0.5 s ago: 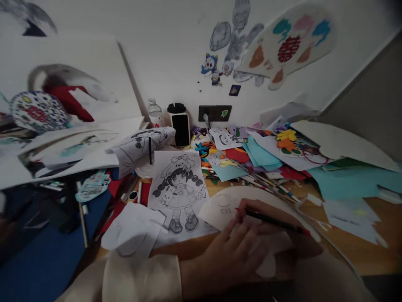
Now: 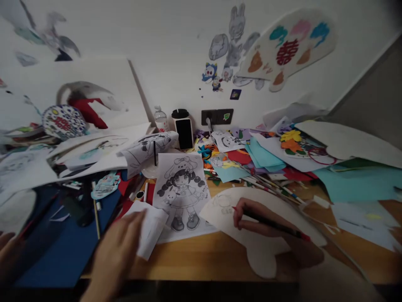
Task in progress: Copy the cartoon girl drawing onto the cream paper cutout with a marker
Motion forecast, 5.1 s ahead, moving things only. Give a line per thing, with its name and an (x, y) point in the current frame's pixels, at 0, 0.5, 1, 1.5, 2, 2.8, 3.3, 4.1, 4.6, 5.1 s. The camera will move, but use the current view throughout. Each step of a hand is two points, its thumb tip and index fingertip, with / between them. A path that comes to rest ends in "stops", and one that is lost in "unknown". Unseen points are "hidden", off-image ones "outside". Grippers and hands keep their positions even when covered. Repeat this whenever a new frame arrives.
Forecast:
black and red marker: (270, 222) (283, 208) (273, 195) (246, 201) (249, 199) (247, 204) (248, 204) stops
cream fan-shaped paper cutout: (260, 228) (260, 228) (256, 220) (253, 215) stops
left hand: (122, 227)/(128, 209) (126, 238)/(127, 224) (271, 294)/(286, 280) (266, 280)/(279, 265) (259, 284)/(277, 265) (259, 286)/(278, 263) (258, 286)/(278, 262) (260, 284)/(278, 263) stops
right hand: (240, 225)/(241, 222) (251, 195)/(252, 197) (243, 187)/(243, 202) (218, 203)/(228, 206) (224, 202)/(233, 206) (224, 204)/(233, 209) (224, 204)/(233, 210) (223, 205)/(233, 210) stops

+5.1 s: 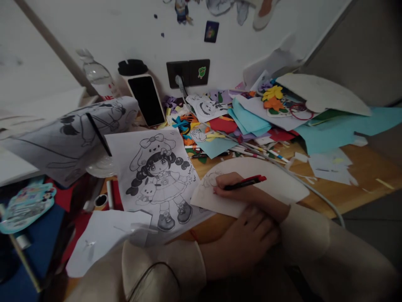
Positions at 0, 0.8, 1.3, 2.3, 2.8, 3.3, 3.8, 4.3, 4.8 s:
black and red marker: (244, 183) (244, 181) (245, 182) (246, 181) (245, 182) (248, 175) (250, 172) (252, 171) (244, 180)
right hand: (216, 190)/(229, 191) (219, 188)/(231, 190) (219, 188)/(230, 191) (219, 188)/(231, 191) (219, 189)/(230, 191) (222, 186)/(233, 187) (227, 183)/(238, 184) (226, 182)/(237, 184) (218, 190)/(230, 191)

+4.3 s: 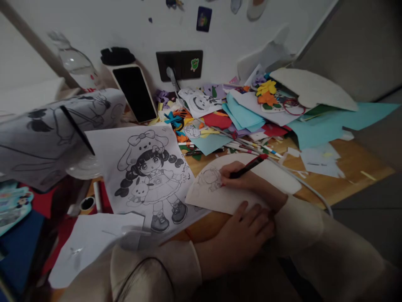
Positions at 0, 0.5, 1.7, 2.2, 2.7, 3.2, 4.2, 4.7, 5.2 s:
black and red marker: (247, 168) (239, 177) (237, 176) (237, 176) (239, 172) (241, 175) (239, 179) (239, 181) (244, 165)
left hand: (259, 250)/(273, 226) (261, 249)/(273, 226) (268, 254)/(268, 246) (267, 258)/(267, 248) (267, 256)/(264, 251) (267, 255)/(267, 247) (267, 255)/(267, 247) (267, 255)/(268, 245) (269, 256)/(270, 243)
right hand: (220, 180)/(232, 181) (213, 187)/(225, 188) (210, 187)/(223, 189) (212, 187)/(225, 187) (210, 185)/(221, 185) (212, 188)/(221, 186) (211, 188)/(227, 188) (212, 191)/(227, 192) (220, 180)/(229, 180)

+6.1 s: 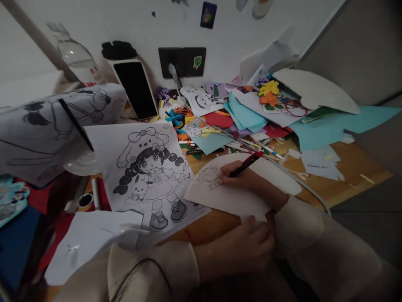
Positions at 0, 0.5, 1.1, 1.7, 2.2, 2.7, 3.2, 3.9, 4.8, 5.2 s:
black and red marker: (244, 166) (244, 165) (242, 166) (236, 173) (236, 175) (236, 175) (236, 176) (242, 167) (234, 173) (234, 175)
right hand: (220, 178)/(233, 181) (221, 180)/(233, 181) (222, 182)/(234, 182) (210, 184)/(225, 185) (210, 185)/(226, 185) (210, 189)/(225, 189) (210, 191)/(225, 190) (221, 184)/(233, 184) (210, 189)/(221, 191) (209, 189)/(224, 189)

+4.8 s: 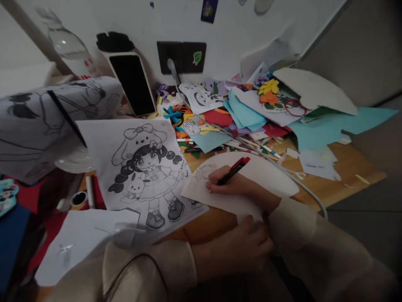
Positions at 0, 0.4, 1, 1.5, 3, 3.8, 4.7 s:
black and red marker: (232, 172) (233, 174) (236, 164) (236, 166) (230, 170) (233, 166) (234, 164)
right hand: (208, 188)/(219, 190) (207, 188)/(222, 188) (212, 181)/(224, 182) (211, 182)/(223, 182) (210, 185)/(221, 186) (215, 183)/(227, 182) (220, 182)/(230, 181)

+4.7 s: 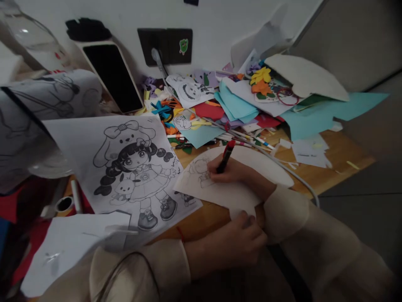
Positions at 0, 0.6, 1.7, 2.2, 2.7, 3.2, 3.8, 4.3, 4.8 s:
black and red marker: (225, 159) (250, 144) (235, 158) (234, 156) (247, 169) (240, 169) (231, 174) (231, 176) (231, 178)
left hand: (259, 249)/(257, 239) (259, 247)/(258, 236) (259, 247)/(258, 236) (259, 246)/(259, 235) (258, 247)/(268, 233) (260, 231)/(263, 222) (252, 243)/(267, 218) (254, 239)/(266, 219) (254, 240)/(265, 219)
right hand: (212, 177)/(222, 176) (224, 155)/(235, 158) (213, 171)/(224, 174) (214, 171)/(225, 172) (211, 180)/(217, 177) (209, 177)/(216, 174) (204, 184)/(216, 185) (204, 185)/(214, 187) (203, 188)/(215, 190)

